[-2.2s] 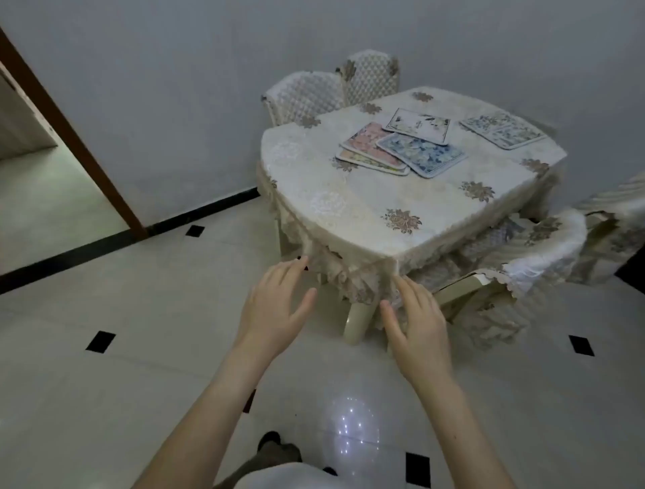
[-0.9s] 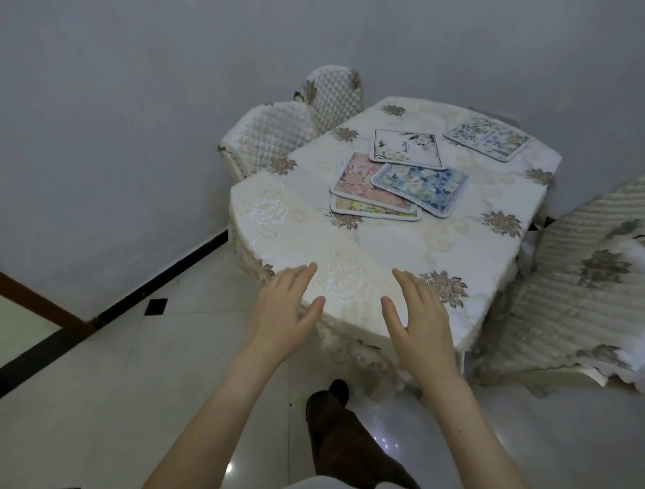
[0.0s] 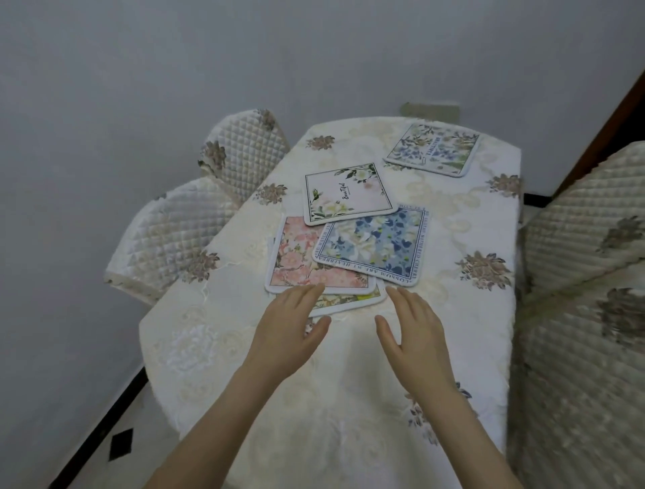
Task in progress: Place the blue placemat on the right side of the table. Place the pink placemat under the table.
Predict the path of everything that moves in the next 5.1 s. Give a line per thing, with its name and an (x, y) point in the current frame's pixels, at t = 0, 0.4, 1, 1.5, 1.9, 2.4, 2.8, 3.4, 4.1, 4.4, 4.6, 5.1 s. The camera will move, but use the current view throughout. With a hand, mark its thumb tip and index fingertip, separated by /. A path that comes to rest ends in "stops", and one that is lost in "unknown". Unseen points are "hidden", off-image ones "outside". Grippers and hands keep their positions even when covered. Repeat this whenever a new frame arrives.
blue floral placemat with lettered border: (373, 240) (373, 240) (373, 240) (372, 240) (371, 240) (371, 253) (388, 291) (433, 330) (433, 334) (435, 335) (436, 335) (442, 333)
left hand: (326, 314)/(322, 282) (330, 289)/(328, 262) (325, 240)/(323, 225) (328, 245)/(317, 240) (327, 243)/(323, 236) (326, 258)/(322, 250) (337, 292)/(334, 284) (377, 333)/(373, 325) (383, 353)/(380, 322) (398, 362)/(399, 333) (398, 357)/(399, 329) (337, 290)/(326, 274)
right hand: (381, 317)/(388, 289) (371, 294)/(380, 269) (373, 248)/(384, 236) (389, 255)/(409, 254) (400, 260)/(425, 262) (412, 271)/(418, 268) (437, 323)/(446, 320) (491, 379)/(498, 376) (468, 376)/(486, 355) (431, 372)/(444, 347) (427, 365)/(439, 343) (367, 297)/(382, 279)

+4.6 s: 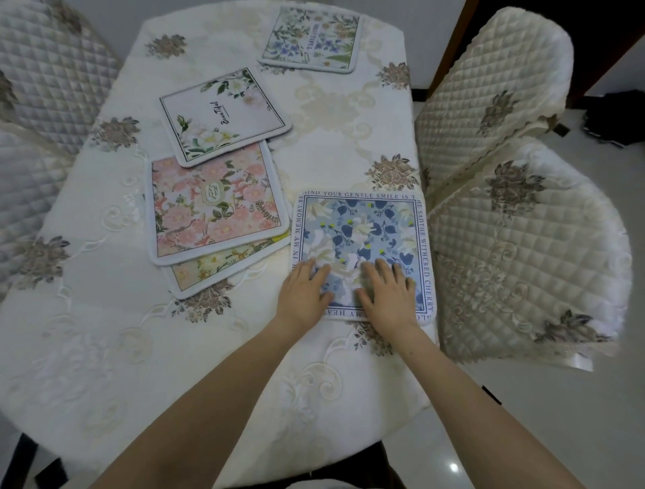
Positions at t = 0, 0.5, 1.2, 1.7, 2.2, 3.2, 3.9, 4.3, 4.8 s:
pink floral placemat: (214, 198) (214, 198) (212, 197) (209, 197) (201, 222) (211, 352) (206, 377) (209, 375) (212, 371)
left hand: (331, 289)/(325, 260) (244, 240)/(225, 224) (177, 237)/(147, 237) (156, 228)/(145, 222) (140, 259)/(129, 251) (119, 402)/(113, 404) (112, 424)/(100, 428) (137, 426)/(132, 385) (165, 428)/(164, 386)
right hand: (360, 287)/(367, 262) (282, 239)/(294, 212) (247, 209)/(268, 187) (247, 212)/(262, 184) (260, 225)/(258, 220) (290, 383)/(282, 371) (274, 431)/(276, 411) (245, 421)/(264, 384) (215, 430)/(229, 383)

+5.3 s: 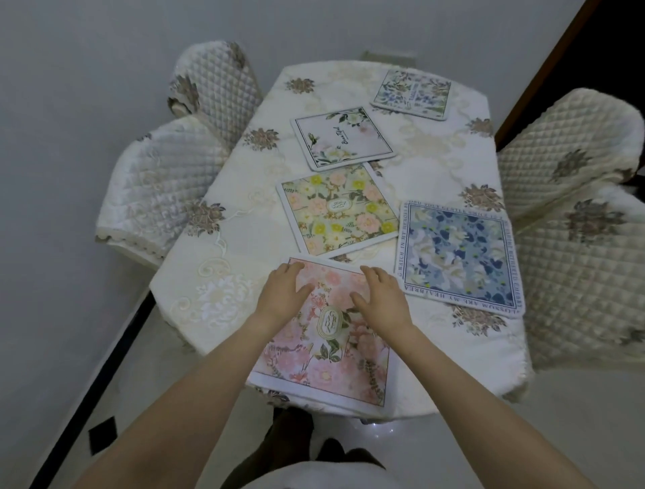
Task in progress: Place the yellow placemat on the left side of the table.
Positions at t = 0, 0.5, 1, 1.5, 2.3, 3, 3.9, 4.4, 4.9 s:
yellow floral placemat: (340, 206) (340, 206) (328, 184) (320, 179) (246, 193) (248, 200) (255, 203) (256, 210) (256, 210)
left hand: (312, 282)/(302, 262) (301, 214)/(287, 211) (300, 219)/(291, 216) (287, 203)/(283, 190) (210, 200)/(210, 188) (220, 214)/(213, 197) (249, 224)/(247, 209) (263, 195)/(261, 184) (284, 275)/(279, 262)
right hand: (354, 291)/(364, 266) (351, 216)/(366, 201) (352, 211)/(374, 192) (372, 198)/(389, 185) (308, 216)/(313, 210) (293, 232)/(305, 217) (270, 228)/(284, 213) (302, 201)/(311, 190) (353, 287)/(362, 274)

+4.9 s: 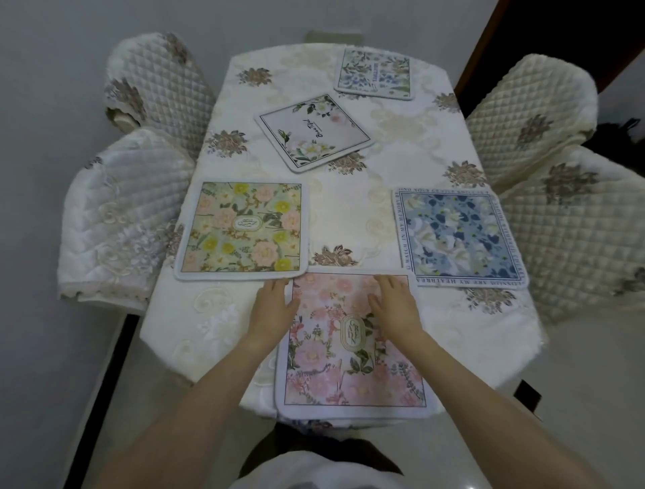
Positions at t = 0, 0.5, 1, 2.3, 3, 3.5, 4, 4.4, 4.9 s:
blue floral placemat with lettered border: (457, 236) (457, 236) (457, 236) (457, 236) (450, 238) (443, 232) (441, 223) (441, 223) (446, 219)
yellow floral placemat: (247, 225) (247, 223) (246, 224) (245, 209) stops
left hand: (297, 294)/(286, 280) (265, 272)/(262, 252) (241, 274)/(242, 251) (302, 241)/(298, 219) (437, 281)/(433, 254) (443, 275)/(440, 249) (438, 260)/(437, 238) (441, 255)/(435, 237) (451, 213)/(437, 186)
right hand: (373, 293)/(377, 276) (302, 268)/(301, 249) (267, 274)/(263, 251) (316, 242)/(320, 221) (459, 279)/(456, 260) (469, 275)/(461, 253) (465, 263)/(459, 242) (468, 253)/(462, 237) (478, 208)/(473, 185)

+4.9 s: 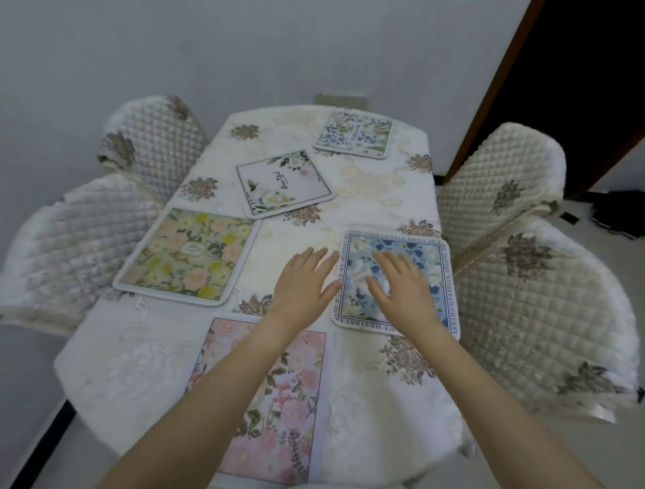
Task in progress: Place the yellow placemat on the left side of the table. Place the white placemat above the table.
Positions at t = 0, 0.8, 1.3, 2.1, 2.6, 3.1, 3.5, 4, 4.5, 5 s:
left hand: (340, 278)/(335, 249) (198, 330)/(205, 291) (151, 338)/(157, 301) outside outside outside outside/(28, 140) (90, 140)/(115, 134) (144, 114)/(166, 111) (190, 117)/(209, 115)
right hand: (369, 276)/(375, 251) (259, 331)/(275, 300) (207, 333)/(225, 301) outside/(20, 311) outside outside/(3, 190) (27, 165)/(54, 156) (104, 159)/(126, 153) (149, 138)/(169, 137) (186, 136)/(203, 137)

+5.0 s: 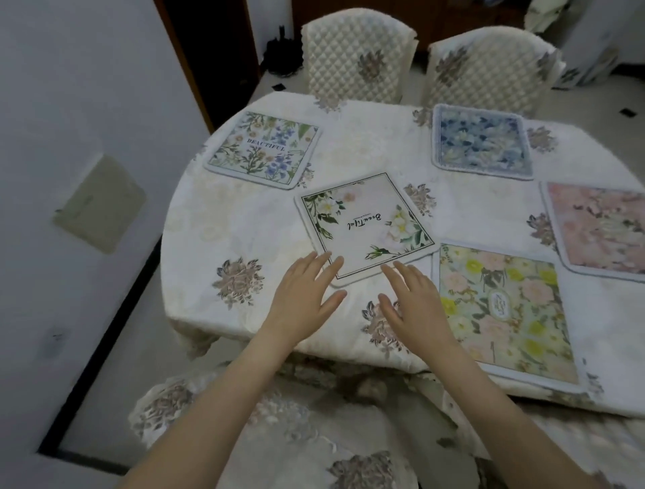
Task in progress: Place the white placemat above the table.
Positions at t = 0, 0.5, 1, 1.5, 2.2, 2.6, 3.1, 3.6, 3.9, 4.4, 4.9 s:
white placemat with floral corners: (365, 224) (365, 222) (364, 221) (357, 239) (337, 268) (334, 269) stops
left hand: (342, 288)/(339, 255) (361, 277)/(353, 247) (348, 271)/(353, 254) (308, 279)/(324, 263) (279, 313)/(294, 295) (285, 313)/(289, 290) (285, 299)/(288, 276) (232, 271)/(231, 235) (200, 334)/(201, 295) (100, 338)/(115, 304) outside
right hand: (382, 295)/(385, 265) (379, 272)/(374, 249) (409, 263)/(379, 243) (380, 296)/(356, 265) (356, 337)/(329, 306) (328, 323)/(332, 302) (328, 303)/(335, 285) (294, 278)/(304, 243) (261, 324)/(268, 292) (151, 336)/(170, 301) (39, 302)/(61, 273)

